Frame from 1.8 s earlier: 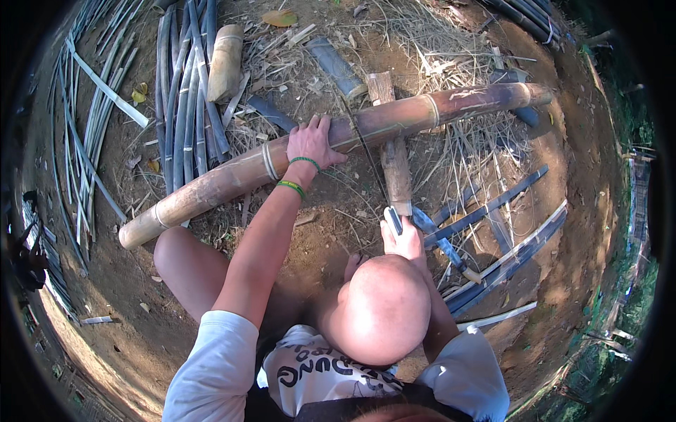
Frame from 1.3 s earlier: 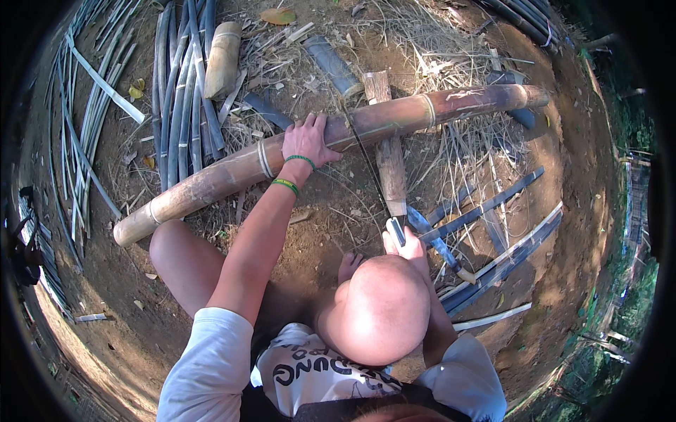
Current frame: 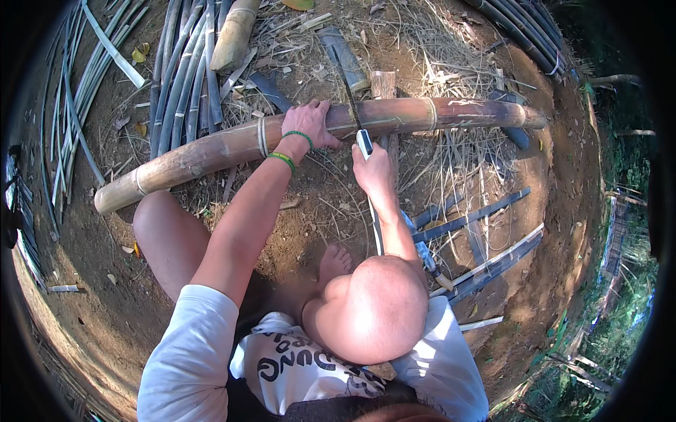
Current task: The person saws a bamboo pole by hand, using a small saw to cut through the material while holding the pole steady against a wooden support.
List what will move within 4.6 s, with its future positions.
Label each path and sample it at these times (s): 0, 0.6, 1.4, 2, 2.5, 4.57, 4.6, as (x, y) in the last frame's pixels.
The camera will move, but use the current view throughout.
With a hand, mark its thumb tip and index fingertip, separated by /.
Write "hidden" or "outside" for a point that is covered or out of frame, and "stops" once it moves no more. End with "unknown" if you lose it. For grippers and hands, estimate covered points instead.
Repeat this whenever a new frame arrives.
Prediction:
thick brown bamboo pole: (338, 120) (335, 121) (341, 121) (343, 121) (345, 122) (352, 117) (354, 117)
hand saw with white and black handle: (359, 127) (359, 133) (380, 189) (367, 137) (370, 146) (403, 189) (401, 190)
left hand: (339, 147)/(327, 106) (338, 147)/(325, 109) (341, 146)/(329, 109) (343, 146)/(330, 107) (341, 145)/(326, 106) (358, 147)/(350, 95) (355, 156)/(358, 105)
right hand: (359, 150)/(366, 160) (361, 160)/(367, 168) (372, 206)/(378, 206) (364, 165)/(370, 171) (363, 168)/(370, 174) (392, 207)/(395, 202) (391, 207)/(394, 202)

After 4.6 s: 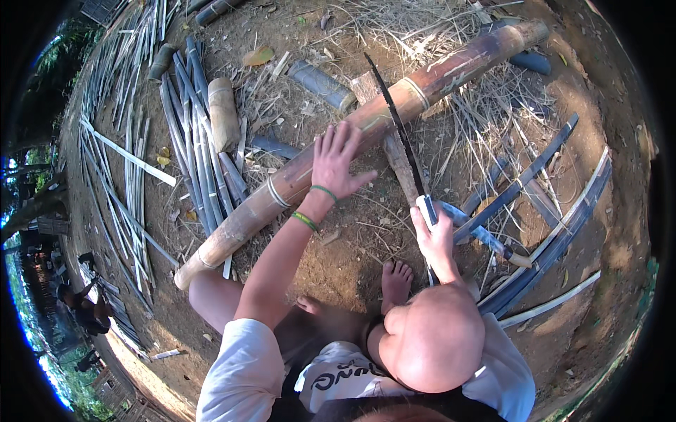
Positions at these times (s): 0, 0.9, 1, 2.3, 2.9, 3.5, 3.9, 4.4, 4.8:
hand saw with white and black handle: (419, 188) (387, 202) (389, 205) (365, 150) (355, 132) (349, 132) (360, 140) (364, 144) (401, 196)
left hand: (367, 172)/(344, 126) (339, 165)/(317, 134) stops
right hand: (414, 210)/(418, 203) (389, 227)/(399, 212) (391, 228)/(400, 215) (370, 177)/(381, 174) (361, 150)/(375, 152) (360, 158)/(373, 158) (369, 168)/(380, 165) (371, 170)/(383, 168) (398, 211)/(406, 205)

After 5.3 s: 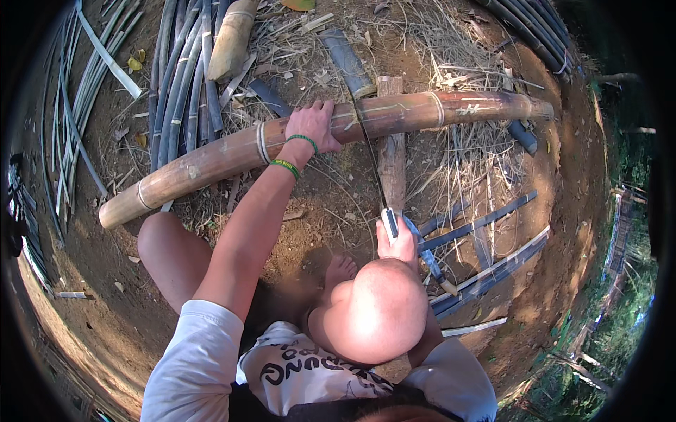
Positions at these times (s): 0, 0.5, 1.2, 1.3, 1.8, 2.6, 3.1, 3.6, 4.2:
hand saw with white and black handle: (383, 199) (381, 197) (361, 118) (367, 148) (367, 148) (373, 152) (374, 163) (372, 152) (361, 117)
right hand: (376, 213)/(382, 208) (377, 214)/(382, 210) (358, 144)/(366, 148) (363, 171)/(370, 172) (365, 171)/(371, 170) (370, 179)/(377, 182) (368, 185)/(376, 186) (366, 176)/(373, 178) (359, 142)/(365, 146)

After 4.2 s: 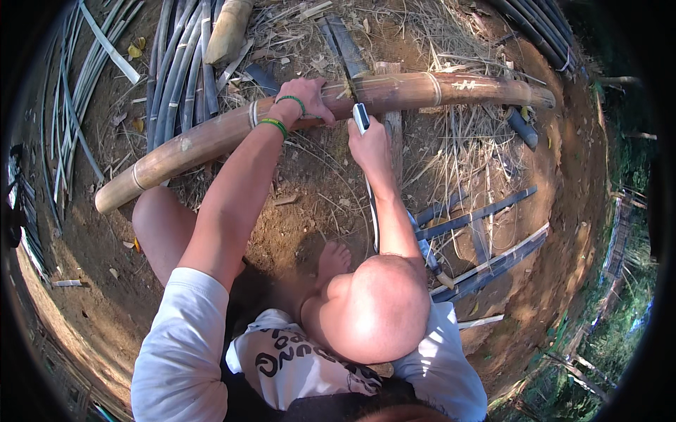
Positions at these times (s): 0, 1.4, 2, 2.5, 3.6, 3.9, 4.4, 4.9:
thick brown bamboo pole: (334, 101) (347, 101) (341, 117) (342, 124) (331, 117) stops
hand saw with white and black handle: (356, 100) (417, 151) (403, 159) (400, 160) (366, 175) (369, 183) (363, 179) (365, 178)
left hand: (331, 127)/(321, 90) (344, 135)/(348, 89) (329, 140)/(337, 103) (330, 146)/(351, 114) (320, 139)/(322, 94) (324, 137)/(318, 99) stops
right hand: (353, 125)/(360, 130) (402, 169)/(402, 167) (386, 177)/(388, 173) (385, 176)/(385, 178) (362, 200)/(373, 189) (364, 208)/(376, 197) (358, 203)/(368, 197) (357, 195)/(366, 195)

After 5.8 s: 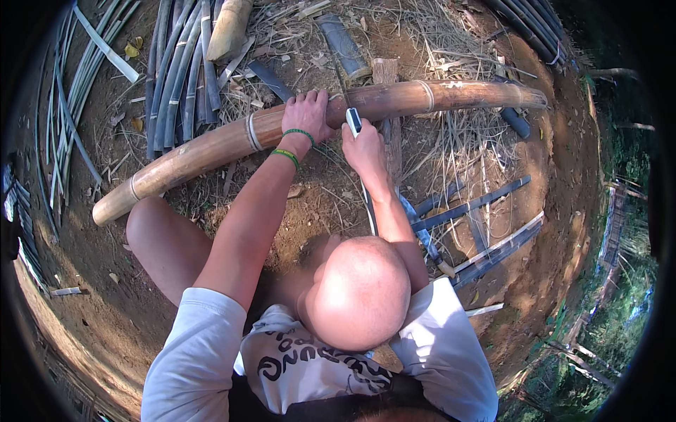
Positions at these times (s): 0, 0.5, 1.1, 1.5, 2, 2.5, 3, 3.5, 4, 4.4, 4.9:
thick brown bamboo pole: (334, 112) (330, 113) (325, 113) (331, 114) (333, 114) (335, 112) (334, 111) (334, 111) (331, 108) (321, 105) (322, 105)
hand saw with white and black handle: (349, 105) (344, 110) (345, 120) (349, 115) (348, 116) (350, 110) (349, 112) (350, 115) (349, 115) (352, 154) (355, 153)
right hand: (347, 131)/(355, 134) (343, 137)/(353, 139) (345, 148)/(352, 150) (347, 145)/(354, 147) (348, 145)/(354, 149) (347, 141)/(353, 143) (349, 139)/(355, 143) (347, 141)/(354, 145) (346, 144)/(353, 147) (352, 173)/(359, 176) (354, 174)/(361, 176)

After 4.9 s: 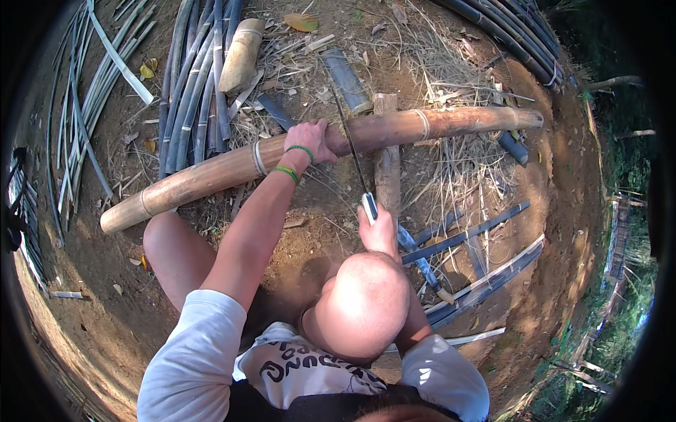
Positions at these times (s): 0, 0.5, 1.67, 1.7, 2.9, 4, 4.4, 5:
thick brown bamboo pole: (335, 139) (333, 137) (342, 137) (340, 137) (338, 136) (342, 144) (345, 146) (341, 152)
hand saw with white and black handle: (364, 187) (366, 192) (357, 140) (357, 144) (375, 218) (406, 117) (411, 121) (373, 203)
left hand: (336, 162)/(325, 126) (332, 161)/(319, 129) (339, 160)/(327, 125) (338, 160)/(326, 125) (335, 157)/(322, 125) (345, 202)/(362, 177) (347, 191)/(360, 159) (333, 171)/(328, 131)
right hand: (362, 207)/(369, 209) (360, 211)/(366, 212) (356, 163)/(362, 168) (357, 170)/(362, 175) (365, 233)/(371, 234) (395, 136)/(407, 138) (397, 137)/(406, 141) (367, 222)/(375, 221)

